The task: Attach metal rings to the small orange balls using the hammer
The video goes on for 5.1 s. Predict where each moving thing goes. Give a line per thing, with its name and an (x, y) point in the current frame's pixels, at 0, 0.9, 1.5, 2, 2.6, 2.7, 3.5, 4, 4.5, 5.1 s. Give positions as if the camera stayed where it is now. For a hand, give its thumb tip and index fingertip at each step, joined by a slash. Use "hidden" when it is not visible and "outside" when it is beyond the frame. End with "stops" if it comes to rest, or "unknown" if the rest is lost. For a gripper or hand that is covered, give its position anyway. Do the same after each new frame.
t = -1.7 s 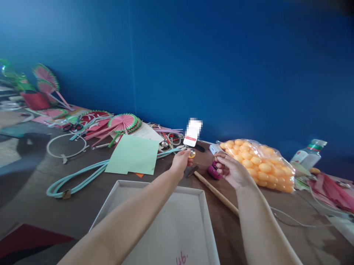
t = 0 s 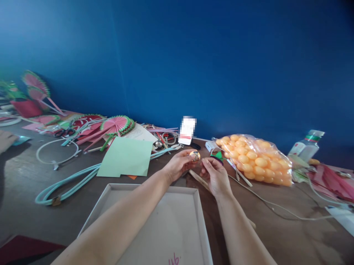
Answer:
left hand: (196, 155)/(197, 151) (201, 158)/(200, 155) (200, 159)/(201, 156) (201, 159)/(201, 156) (202, 159)/(201, 157) (201, 159)/(201, 157) (202, 159)/(202, 157) (202, 160)/(201, 157) (201, 160)/(202, 158) (200, 162)/(199, 158)

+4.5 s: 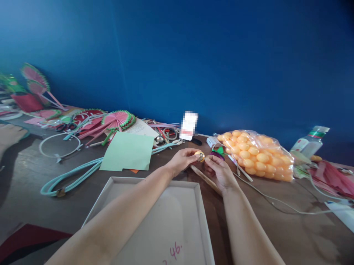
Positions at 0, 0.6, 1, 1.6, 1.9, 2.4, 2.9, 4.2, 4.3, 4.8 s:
small orange ball with metal rings: (200, 156) (199, 157) (200, 155) (200, 153) (200, 154) (199, 152) (190, 147) (195, 154) stops
wooden-handled hammer: (209, 182) (209, 182) (209, 182) (209, 182) (209, 182) (209, 182) (200, 175) (214, 173) (217, 172) (212, 172)
left hand: (203, 155)/(203, 153) (202, 157)/(201, 153) (203, 155)/(202, 152) (202, 153)/(202, 149) (202, 154)/(203, 150) (201, 152)/(202, 149) (189, 144)/(191, 142) (196, 148)/(197, 149) stops
right hand: (206, 159)/(207, 163) (204, 159)/(205, 162) (206, 156)/(206, 159) (204, 157)/(203, 154) (205, 157)/(204, 154) (204, 156)/(202, 155) (199, 172)/(200, 169) (215, 174)/(214, 166) (216, 174)/(215, 166) (213, 175)/(212, 166)

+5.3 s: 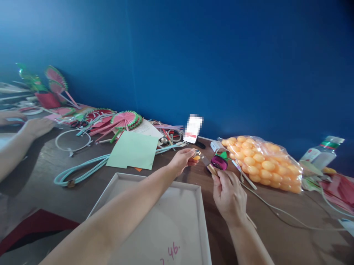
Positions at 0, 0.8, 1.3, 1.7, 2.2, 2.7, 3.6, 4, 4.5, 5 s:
small orange ball with metal rings: (197, 156) (188, 149) (189, 150) (192, 153) (192, 152) (193, 152) (193, 152) (193, 152) (194, 154) (195, 155)
wooden-handled hammer: (215, 174) (222, 185) (225, 195) (203, 178) stops
left hand: (196, 148)/(197, 152) (187, 144)/(189, 146) (188, 145)/(189, 146) (191, 146)/(192, 149) (192, 146)/(193, 149) (192, 146)/(193, 149) (192, 146)/(193, 150) (192, 147)/(194, 151) (193, 148)/(195, 151) (194, 149)/(196, 152)
right hand: (214, 178)/(214, 169) (212, 178)/(211, 171) (206, 182)/(206, 179) (216, 173)/(213, 169) (215, 163)/(213, 164) (216, 164)/(214, 165) (216, 157)/(215, 158) (213, 154)/(213, 154) (209, 162)/(209, 158) (207, 163)/(207, 161)

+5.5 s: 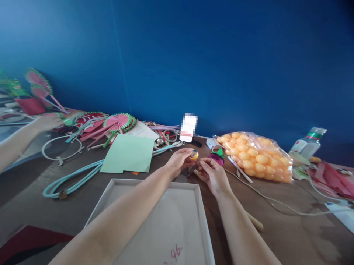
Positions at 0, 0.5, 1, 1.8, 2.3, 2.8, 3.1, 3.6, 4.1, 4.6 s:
left hand: (192, 150)/(194, 150) (197, 150)/(198, 155) (195, 150)/(197, 153) (196, 150)/(195, 156) (196, 150)/(198, 154) stops

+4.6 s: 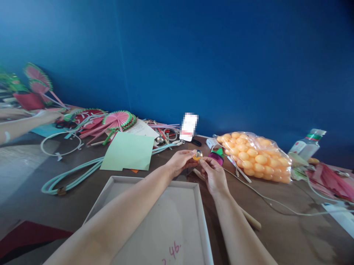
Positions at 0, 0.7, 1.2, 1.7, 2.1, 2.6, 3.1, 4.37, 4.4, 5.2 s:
right hand: (201, 160)/(201, 159) (202, 160)/(201, 159) (202, 160)/(201, 159) (202, 160)/(201, 160) (201, 159)/(201, 160) (201, 160)/(202, 160) (202, 159)/(201, 159) (202, 159)/(203, 160) (201, 159)/(203, 160) (202, 167)/(204, 165)

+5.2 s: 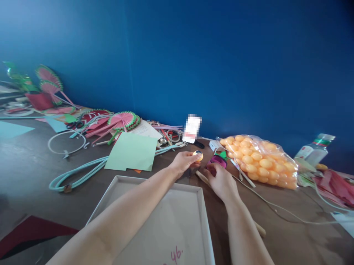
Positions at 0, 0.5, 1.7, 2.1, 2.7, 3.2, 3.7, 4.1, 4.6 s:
small orange ball with metal rings: (198, 156) (193, 152) (189, 156) (189, 155) (190, 153) (190, 153) (191, 153) (190, 153) (184, 151)
wooden-handled hammer: (205, 180) (204, 177) (207, 166) (206, 165) (209, 164) (208, 163) (208, 163) (208, 163) (212, 172)
left hand: (203, 154)/(201, 158) (195, 148)/(195, 151) (188, 146)/(189, 151) (188, 146)/(190, 151) (189, 145)/(190, 151) (189, 146)/(191, 150) (188, 146)/(190, 150) (188, 145)/(189, 150) (181, 144)/(183, 148)
right hand: (205, 169)/(206, 167) (205, 178)/(206, 177) (206, 166)/(207, 163) (206, 166)/(207, 163) (207, 166)/(208, 161) (208, 166)/(209, 162) (208, 166)/(208, 161) (207, 166)/(207, 162) (207, 169)/(208, 166)

